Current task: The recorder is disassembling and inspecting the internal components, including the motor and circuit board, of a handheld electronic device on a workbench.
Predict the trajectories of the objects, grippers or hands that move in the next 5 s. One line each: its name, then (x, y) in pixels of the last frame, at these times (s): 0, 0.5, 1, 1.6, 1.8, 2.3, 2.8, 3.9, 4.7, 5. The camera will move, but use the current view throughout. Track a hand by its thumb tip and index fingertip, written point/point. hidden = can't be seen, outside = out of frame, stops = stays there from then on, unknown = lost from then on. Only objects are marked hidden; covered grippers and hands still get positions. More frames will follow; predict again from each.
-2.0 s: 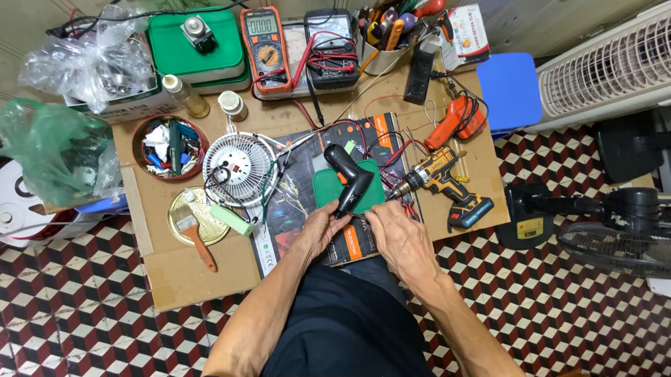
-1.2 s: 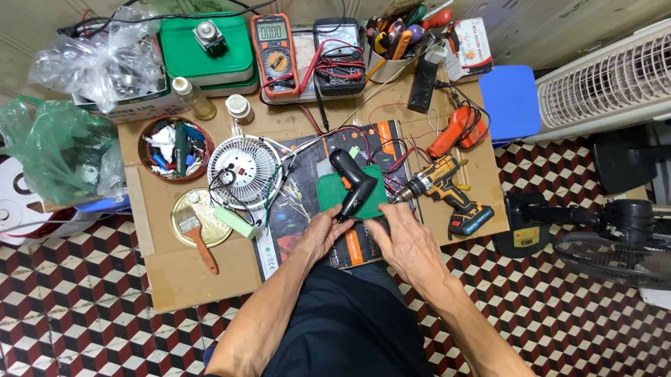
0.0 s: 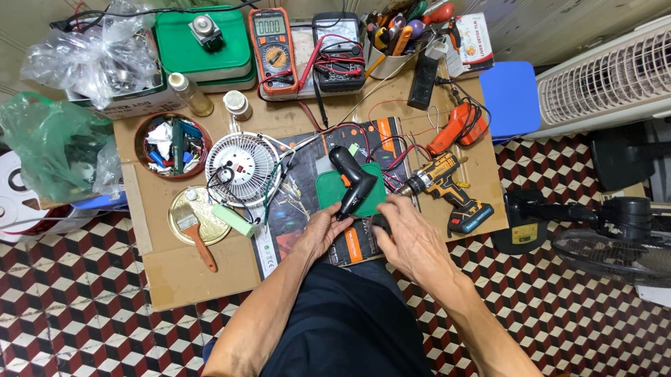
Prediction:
manual screwdriver with black and orange handle: (379, 221) (378, 219) (375, 219) (382, 219) (379, 223) (391, 230) (444, 223) (433, 137) stops
left hand: (339, 202)/(345, 207) (339, 202)/(346, 206) (340, 202)/(347, 206) (340, 202)/(347, 207) (340, 202)/(347, 207) (338, 204)/(345, 204) (352, 217)/(338, 200) (336, 192)/(332, 188) (342, 204)/(323, 185) (347, 205)/(333, 184)
right hand: (378, 229)/(382, 207) (384, 218)/(387, 210) (377, 226)/(377, 212) (379, 223)/(390, 204) (385, 228)/(383, 209) (401, 243)/(394, 222) (455, 227)/(453, 219) (352, 159)/(358, 146) (379, 201)/(375, 173) (379, 201)/(380, 171)

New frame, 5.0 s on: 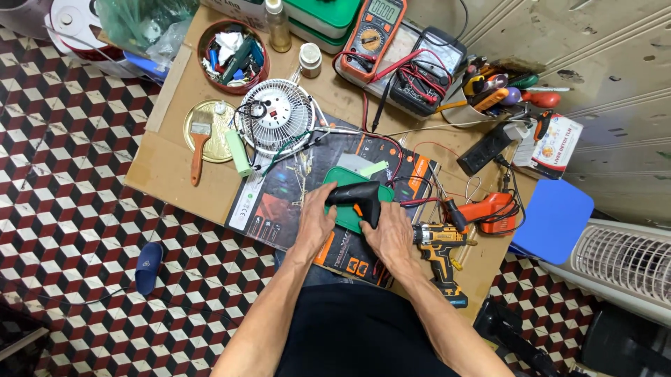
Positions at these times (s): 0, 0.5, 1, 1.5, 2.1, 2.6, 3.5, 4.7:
black cordless electric screwdriver with orange trigger: (363, 198) (364, 201) (368, 204) (372, 212) (370, 221) (370, 223) (365, 225) (372, 219)
left hand: (333, 210)/(334, 183) (327, 211)/(324, 182) (314, 218)/(309, 194) (319, 215)/(313, 196) (351, 193)/(352, 180) (349, 192)/(349, 188) (344, 189)/(349, 192) (342, 204)/(346, 206)
right hand: (362, 225)/(381, 201) (368, 231)/(383, 212) (367, 235)/(381, 221) (387, 226)/(379, 235) (393, 227)/(378, 252) (392, 229)/(381, 247) (387, 234)/(377, 245) (394, 243)/(388, 242)

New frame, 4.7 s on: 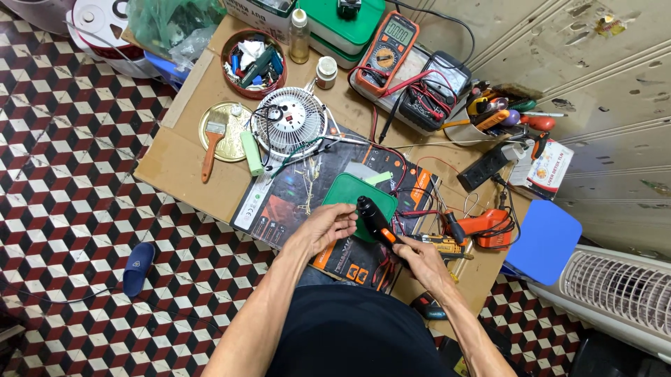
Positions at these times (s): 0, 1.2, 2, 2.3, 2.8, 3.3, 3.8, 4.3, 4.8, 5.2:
left hand: (351, 206)/(354, 210) (357, 213)/(354, 208) (356, 203)/(351, 207) (355, 204)/(350, 199) (362, 207)/(360, 199) (362, 200)/(361, 197) (358, 198)/(359, 196) (350, 191)/(353, 190) (359, 201)/(372, 211) (357, 202)/(363, 198)
right hand: (399, 248)/(392, 248) (400, 249)/(393, 262) (393, 244)/(386, 269) (394, 244)/(388, 261) (383, 244)/(382, 259) (382, 242)/(388, 248) (378, 238)/(395, 240) (389, 229)/(386, 241) (400, 233)/(387, 248) (397, 228)/(389, 232)

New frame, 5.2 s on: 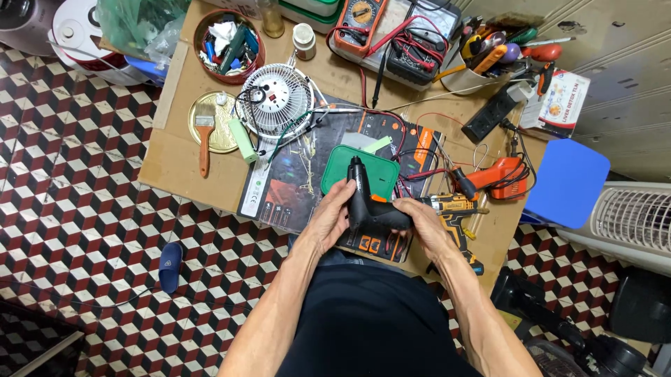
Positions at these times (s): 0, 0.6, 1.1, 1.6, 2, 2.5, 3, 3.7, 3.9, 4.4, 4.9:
black cordless electric screwdriver with orange trigger: (367, 209) (360, 205) (363, 205) (358, 220) (358, 224) (348, 209) (343, 211) stops
manual screwdriver with black and orange handle: (459, 176) (459, 176) (459, 176) (459, 176) (455, 183) (413, 213) (400, 222) (401, 225) (401, 226) (405, 226) (407, 229)
left hand: (350, 184)/(357, 179) (357, 197)/(356, 183) (364, 204)/(361, 184) (353, 190)/(357, 188) (357, 199)/(358, 194) (340, 194)/(339, 176) (337, 208)/(334, 188) (340, 213)/(334, 199) (338, 213)/(335, 200) (339, 215)/(336, 201) (340, 218)/(338, 206)
right hand: (397, 203)/(390, 208) (372, 181)/(370, 178) (379, 183)/(374, 186) (376, 200)/(372, 204) (453, 194)/(466, 190) (423, 227)/(415, 209) (412, 234)/(403, 217) (414, 234)/(404, 219) (415, 232)/(403, 219) (425, 226)/(409, 220) (419, 240)/(407, 226)

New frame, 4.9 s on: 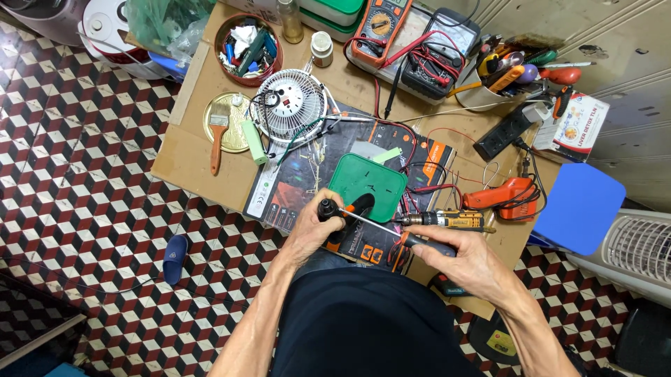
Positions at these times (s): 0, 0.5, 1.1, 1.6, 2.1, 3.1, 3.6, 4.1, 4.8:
black cordless electric screwdriver with orange trigger: (343, 216) (344, 215) (349, 214) (351, 211) (350, 210) (355, 210) (353, 208) (355, 214) (318, 226)
manual screwdriver with black and orange handle: (407, 239) (407, 240) (397, 231) (391, 211) (386, 209) (386, 206) (392, 196) (391, 207) (413, 218)
left hand: (341, 223)/(340, 210) (344, 220)/(343, 209) (351, 224)/(347, 212) (350, 218)/(346, 206) (351, 216)/(349, 204) (361, 214)/(357, 193) (366, 214)/(359, 192) (363, 218)/(357, 199) (302, 193)/(303, 195)
right hand: (417, 252)/(407, 236) (422, 246)/(411, 237) (402, 236)/(397, 226) (392, 216)/(406, 212) (387, 216)/(399, 216) (386, 215)/(392, 213) (366, 202)/(365, 204) (365, 206)/(367, 213) (392, 194)/(393, 198)

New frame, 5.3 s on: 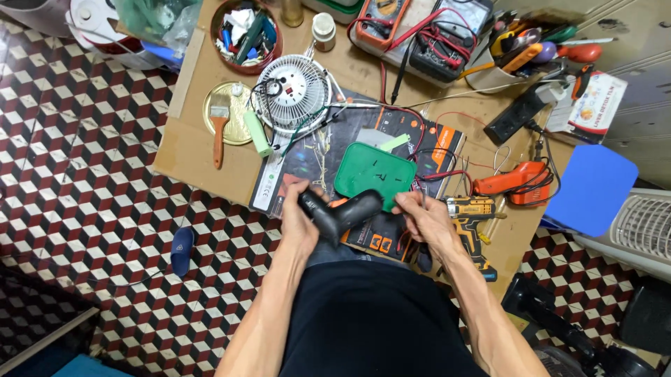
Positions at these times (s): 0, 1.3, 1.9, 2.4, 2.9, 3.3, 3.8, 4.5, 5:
black cordless electric screwdriver with orange trigger: (335, 218) (356, 216) (360, 214) (349, 204) (354, 194) (355, 188) (357, 198) (330, 198) (325, 202)
manual screwdriver with black and orange handle: (421, 232) (418, 243) (414, 246) (419, 207) (381, 202) (376, 197) (399, 185) (411, 242) (348, 233)
left hand: (305, 182)/(310, 186) (313, 185)/(336, 181) (310, 185)/(340, 183) (337, 180)/(348, 175) (338, 178)/(347, 171) (349, 175)/(347, 169) (338, 175)/(353, 172) (309, 172)/(335, 168) (306, 178)/(330, 173)
right hand: (401, 196)/(396, 203) (395, 213)/(391, 195) (398, 207)/(393, 194) (399, 203)/(404, 196) (360, 198)/(367, 196) (370, 197)/(373, 192) (387, 180)/(387, 186) (387, 220)/(377, 211) (352, 238)/(344, 226)

